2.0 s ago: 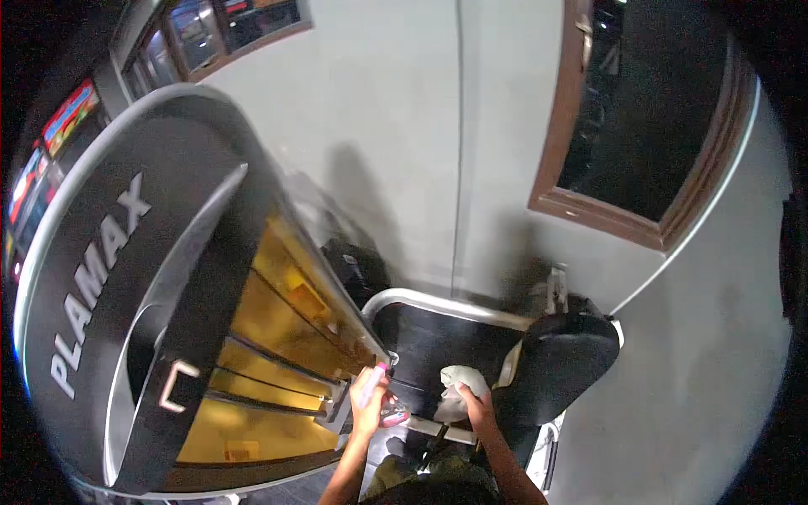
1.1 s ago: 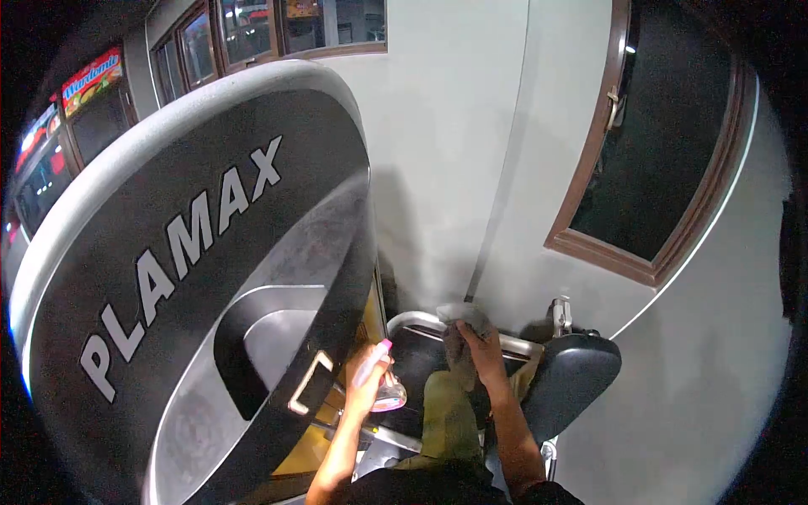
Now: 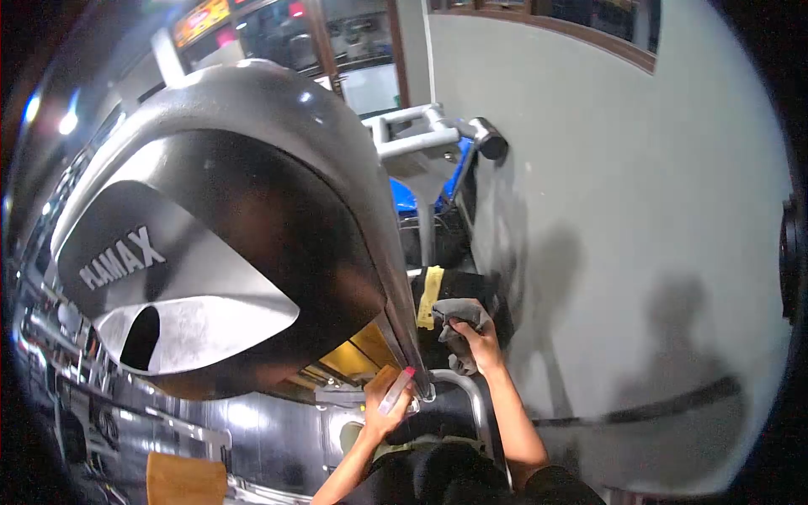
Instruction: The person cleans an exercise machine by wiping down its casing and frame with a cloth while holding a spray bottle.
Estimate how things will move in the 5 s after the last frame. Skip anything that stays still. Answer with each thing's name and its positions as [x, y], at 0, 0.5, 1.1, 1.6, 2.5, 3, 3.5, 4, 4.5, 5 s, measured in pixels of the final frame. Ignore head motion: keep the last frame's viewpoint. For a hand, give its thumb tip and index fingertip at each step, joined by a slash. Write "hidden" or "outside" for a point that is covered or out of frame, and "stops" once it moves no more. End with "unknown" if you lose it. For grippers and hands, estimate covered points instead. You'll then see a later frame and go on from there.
gray cleaning cloth: [458, 324] [433, 316] [445, 335] [417, 360] [427, 383] [429, 334] [425, 340] [427, 347] [426, 356] [419, 343]
left hand: [409, 389]/[405, 384] [411, 387]/[407, 380] [416, 381]/[411, 387] [397, 390]/[396, 395] [385, 386]/[387, 395] [390, 379]/[393, 385] [395, 377]/[400, 383] stops
right hand: [451, 322]/[451, 308] [426, 313]/[420, 302] [444, 334]/[440, 323] [407, 367]/[414, 351] [425, 390]/[422, 374] [420, 339]/[422, 324] [422, 344]/[423, 329] [425, 357]/[427, 337] [423, 368]/[426, 343] [412, 359]/[411, 337]

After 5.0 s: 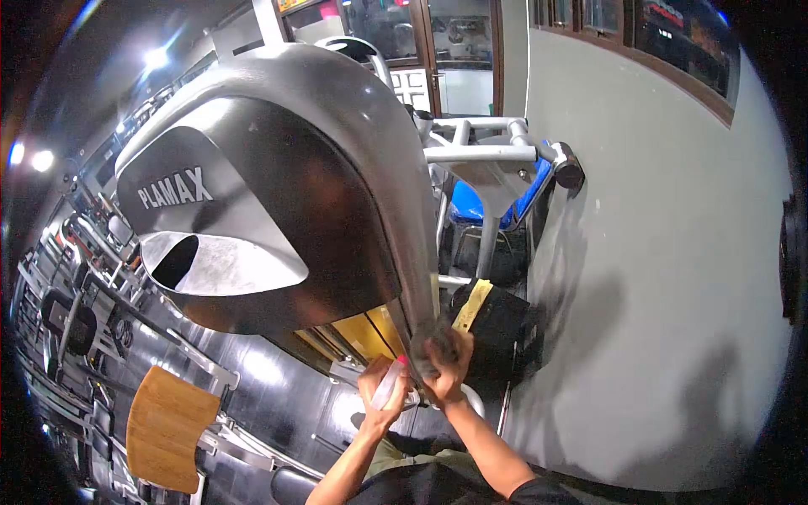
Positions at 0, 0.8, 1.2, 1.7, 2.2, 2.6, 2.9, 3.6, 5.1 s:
clear spray bottle with pink nozzle: [390, 385] [374, 391] [374, 387] [368, 387] [360, 375] [332, 368] [325, 349] [330, 349] [269, 345]
gray cleaning cloth: [434, 346] [433, 357] [453, 278] [450, 292] [430, 331] [428, 249] [441, 315] [451, 265] [339, 204]
left hand: [402, 373]/[402, 378] [381, 376]/[385, 386] [379, 370]/[386, 379] [387, 370]/[381, 372] [373, 348]/[370, 352] [349, 340]/[347, 345] [341, 316]/[336, 318] [342, 325]/[347, 324] [233, 289]/[271, 294]
right hand: [423, 359]/[428, 338] [418, 371]/[418, 360] [443, 284]/[454, 251] [438, 300]/[451, 266] [409, 349]/[410, 327] [420, 276]/[407, 229] [429, 355]/[427, 303] [440, 265]/[448, 226] [355, 259]/[295, 182]

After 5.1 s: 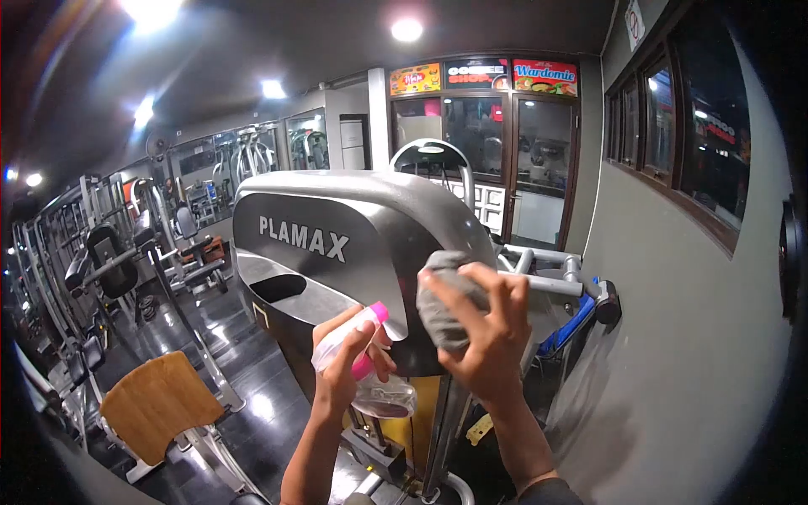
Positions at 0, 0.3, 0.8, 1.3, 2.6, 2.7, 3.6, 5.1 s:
clear spray bottle with pink nozzle: [369, 369] [351, 364] [354, 369] [353, 378] [312, 364] [310, 362] [268, 299] [257, 291]
gray cleaning cloth: [447, 299] [457, 330] [439, 345] [450, 372] [415, 333] [465, 312] [399, 238] [343, 227]
left hand: [365, 325]/[379, 339] [356, 325]/[370, 340] [369, 341]/[378, 355] [371, 359]/[369, 365] [322, 332]/[333, 355] [318, 321]/[332, 346] [278, 247]/[309, 277] [269, 255]/[283, 279]
right hand: [444, 334]/[429, 279] [437, 356]/[445, 309] [418, 372]/[431, 329] [432, 385]/[444, 358] [408, 346]/[405, 306] [470, 323]/[461, 275] [411, 261]/[386, 205] [356, 246]/[334, 193]

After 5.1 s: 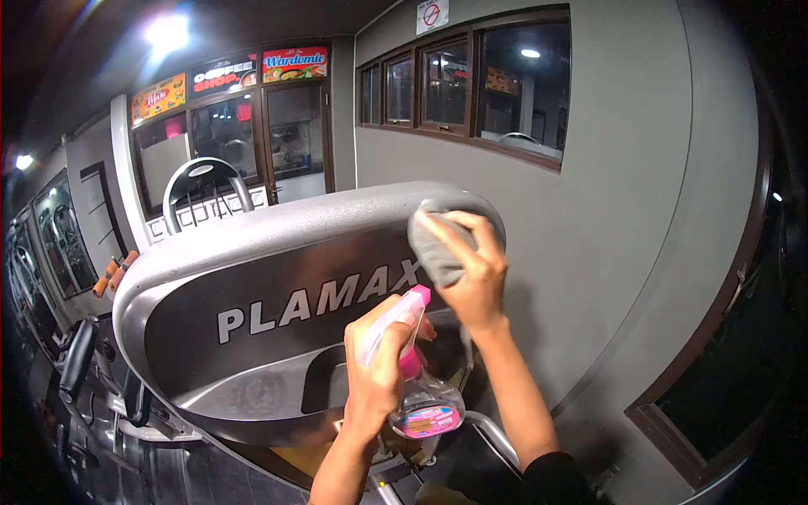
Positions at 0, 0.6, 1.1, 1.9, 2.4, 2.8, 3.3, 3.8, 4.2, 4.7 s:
clear spray bottle with pink nozzle: [413, 372] [408, 376] [409, 379] [426, 378] [428, 380] [443, 398] [444, 423] [413, 431] [409, 437] [395, 442]
gray cleaning cloth: [437, 245] [459, 245] [464, 277] [468, 319] [488, 316] [489, 319] [463, 356] [453, 370] [468, 360] [467, 340]
left hand: [407, 321]/[426, 332] [395, 326]/[417, 335] [399, 331]/[420, 343] [424, 328]/[435, 347] [426, 330]/[432, 342] [456, 365]/[443, 375] [451, 395]/[441, 403] [411, 403]/[405, 407] [400, 418]/[389, 398] [389, 414]/[373, 390]
right hand: [438, 258]/[429, 214] [457, 258]/[450, 212] [468, 283]/[443, 267] [481, 318]/[452, 306] [500, 318]/[472, 307] [496, 327]/[475, 309] [462, 374]/[460, 345] [451, 379]/[444, 369] [464, 371]/[455, 361] [476, 346]/[458, 329]

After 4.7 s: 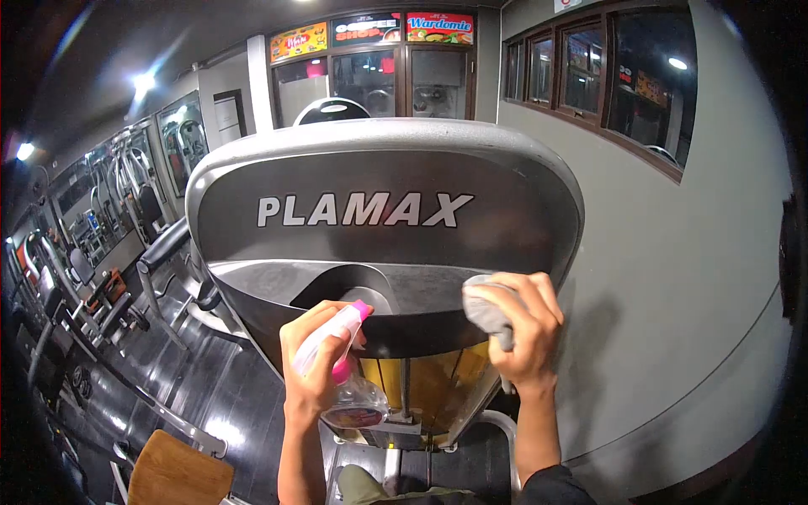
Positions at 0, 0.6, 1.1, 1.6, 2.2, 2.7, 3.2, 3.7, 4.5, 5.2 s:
clear spray bottle with pink nozzle: [345, 372] [289, 338] [252, 307] [247, 309] [254, 311] [260, 315] [248, 314] [247, 317] [245, 300] [245, 275]
gray cleaning cloth: [487, 309] [485, 276] [453, 284] [416, 302] [421, 312] [399, 342] [372, 362] [361, 386] [463, 263] [417, 221]
left hand: [345, 335]/[361, 315] [313, 276]/[320, 309] [274, 273]/[284, 298] [265, 281]/[280, 302] [267, 262]/[300, 281] [276, 269]/[294, 300] [269, 276]/[284, 304] [266, 279]/[281, 306] [262, 257]/[280, 288] [256, 219]/[278, 253]
right hand: [497, 323]/[478, 290] [493, 282]/[472, 259] [465, 294]/[442, 264] [427, 300]/[401, 272] [441, 318]/[399, 285] [415, 344]/[394, 298] [374, 362]/[365, 337] [377, 376]/[373, 347] [474, 283]/[449, 231] [425, 222]/[397, 192]

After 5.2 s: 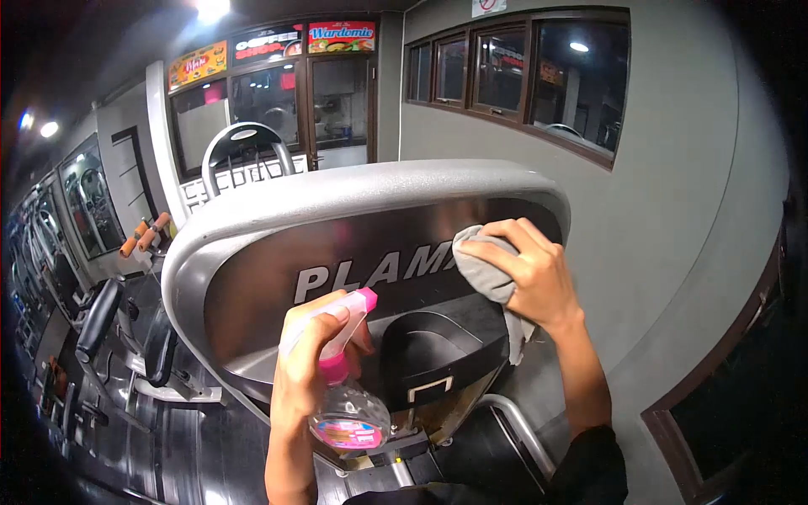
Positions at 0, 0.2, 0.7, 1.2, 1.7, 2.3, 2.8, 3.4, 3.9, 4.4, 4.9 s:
clear spray bottle with pink nozzle: [341, 379] [339, 389] [333, 395] [330, 393] [328, 390] [324, 389] [292, 380] [278, 391] stops
gray cleaning cloth: [487, 269] [460, 312] [478, 292] [462, 254] [465, 237] [476, 204] [449, 193] [359, 265] [371, 275] [385, 298] [385, 315]
left hand: [334, 311]/[363, 338] [343, 319]/[366, 348] [342, 337]/[363, 360] [320, 330]/[352, 347] [314, 329]/[350, 343] [308, 323]/[348, 336] [270, 309]/[318, 324] [263, 330]/[309, 347] [272, 337]/[316, 351] [276, 337]/[317, 359] [277, 340]/[319, 360]
right hand: [487, 267]/[467, 247] [464, 304]/[437, 309] [480, 285]/[456, 288] [465, 248]/[442, 238] [461, 231]/[453, 195] [477, 194]/[471, 166] [448, 186]/[432, 164] [364, 256]/[337, 216] [387, 267]/[356, 242] [396, 296]/[376, 280] [393, 314]/[379, 301]

